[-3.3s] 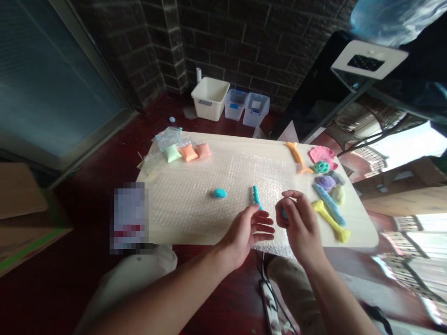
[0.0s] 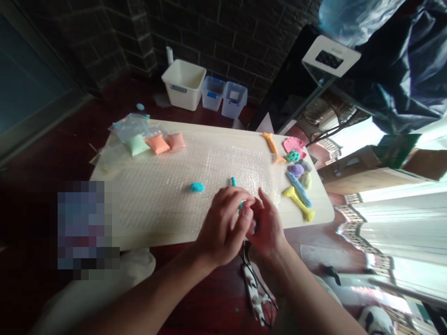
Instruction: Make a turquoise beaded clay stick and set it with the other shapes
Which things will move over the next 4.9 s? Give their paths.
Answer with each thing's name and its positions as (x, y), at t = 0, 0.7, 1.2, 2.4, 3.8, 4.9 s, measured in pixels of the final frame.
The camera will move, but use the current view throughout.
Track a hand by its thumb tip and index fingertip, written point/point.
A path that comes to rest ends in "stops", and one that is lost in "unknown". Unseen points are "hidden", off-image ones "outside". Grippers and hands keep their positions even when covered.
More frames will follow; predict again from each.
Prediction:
left hand: (251, 210)/(258, 205) (220, 183)/(213, 210) (251, 213)/(259, 210) (264, 224)/(265, 201) unknown
right hand: (259, 187)/(250, 205) (263, 200)/(243, 195) unknown

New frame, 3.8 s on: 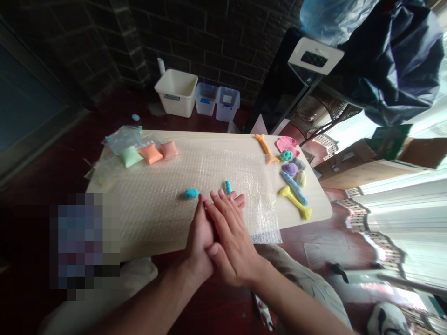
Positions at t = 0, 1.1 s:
right hand: (206, 257)/(203, 205) (222, 251)/(221, 192)

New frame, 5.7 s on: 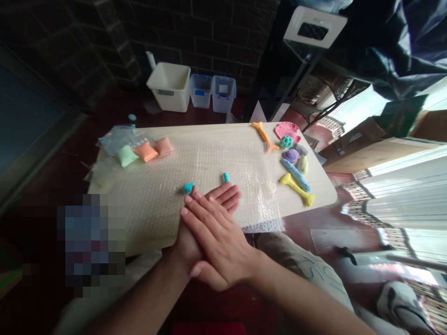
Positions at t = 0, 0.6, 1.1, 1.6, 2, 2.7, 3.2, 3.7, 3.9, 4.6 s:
turquoise beaded clay stick: (226, 178) (226, 178) (226, 178) (228, 185) (242, 174) (236, 176) (238, 177) (242, 181) (242, 183) (238, 188)
small turquoise clay ball: hidden (219, 220) (214, 224) (217, 203) (220, 199) (227, 197) (228, 197) (231, 197) (229, 199) hidden
left hand: (216, 196)/(216, 178) (214, 186)/(238, 188) (214, 192)/(221, 212) (227, 208)/(219, 197) (230, 205)/(226, 192) (235, 205)/(231, 195) (235, 203)/(232, 193) (237, 204)/(232, 194) (238, 205)/(232, 196) (238, 202)/(237, 197)
right hand: (195, 266)/(189, 200) (219, 227)/(216, 185) (252, 180)/(249, 168) (228, 197)/(232, 193) (234, 189)/(236, 183) (231, 192)/(233, 184) (233, 190)/(234, 184) (247, 174)/(239, 170) (242, 180)/(238, 176) (233, 190)/(233, 182)

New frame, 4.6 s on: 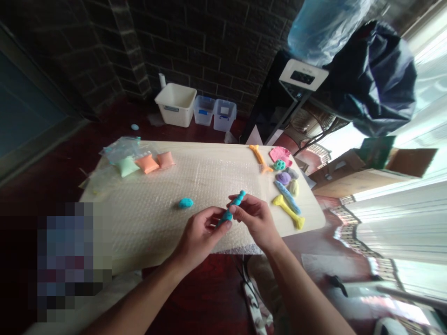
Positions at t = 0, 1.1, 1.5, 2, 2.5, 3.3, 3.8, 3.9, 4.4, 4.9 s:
turquoise beaded clay stick: (233, 207) (229, 212) (226, 219) (221, 220) (221, 221) (219, 220) (216, 230) (217, 231) (219, 223) (221, 223)
left hand: (232, 221)/(230, 216) (230, 221)/(229, 220) (232, 221)/(233, 216) (228, 217)/(229, 222) (227, 215)/(228, 221) (225, 212)/(227, 221) (224, 217)/(225, 225) (225, 217)/(226, 225) (226, 215)/(227, 224) (228, 217)/(226, 221)
right hand: (228, 209)/(228, 201) (238, 199)/(233, 197) (235, 202)/(232, 201) (229, 205)/(227, 205) (228, 206)/(225, 207) stops

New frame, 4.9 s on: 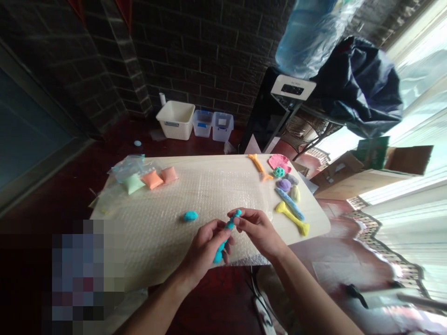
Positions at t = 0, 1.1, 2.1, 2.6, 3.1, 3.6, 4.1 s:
turquoise beaded clay stick: (227, 234) (240, 224) (238, 214) (232, 221) (234, 217) (234, 217) (237, 211)
left hand: (233, 227)/(231, 231) (234, 227)/(232, 229) (233, 228)/(228, 217) (230, 226)/(236, 229) (231, 228)/(236, 224) stops

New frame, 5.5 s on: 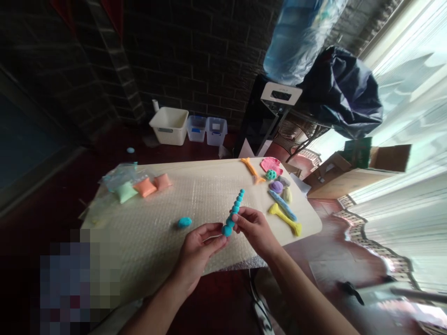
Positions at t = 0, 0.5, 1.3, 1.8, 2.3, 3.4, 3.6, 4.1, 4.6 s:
turquoise beaded clay stick: (234, 212) (231, 212) (230, 213) (222, 214) stops
oval turquoise clay lump: (184, 222) (184, 222) (189, 220) (198, 225) (209, 239) (212, 240) (217, 240) (216, 235) (212, 234)
left hand: (229, 236)/(226, 226) (225, 234)/(219, 228) (190, 223)/(193, 217) (202, 225)/(202, 223) (208, 228)/(212, 224) (215, 241)/(213, 237) (215, 239)/(215, 236) (218, 240)/(214, 234) (211, 237)/(211, 230)
right hand: (233, 217)/(233, 221) (228, 225)/(230, 218) (231, 225)/(231, 222) (238, 209)/(237, 212) (212, 247)/(208, 229) (213, 249)/(209, 240) (215, 248)/(211, 241) (216, 243)/(215, 233) (209, 244)/(210, 231)

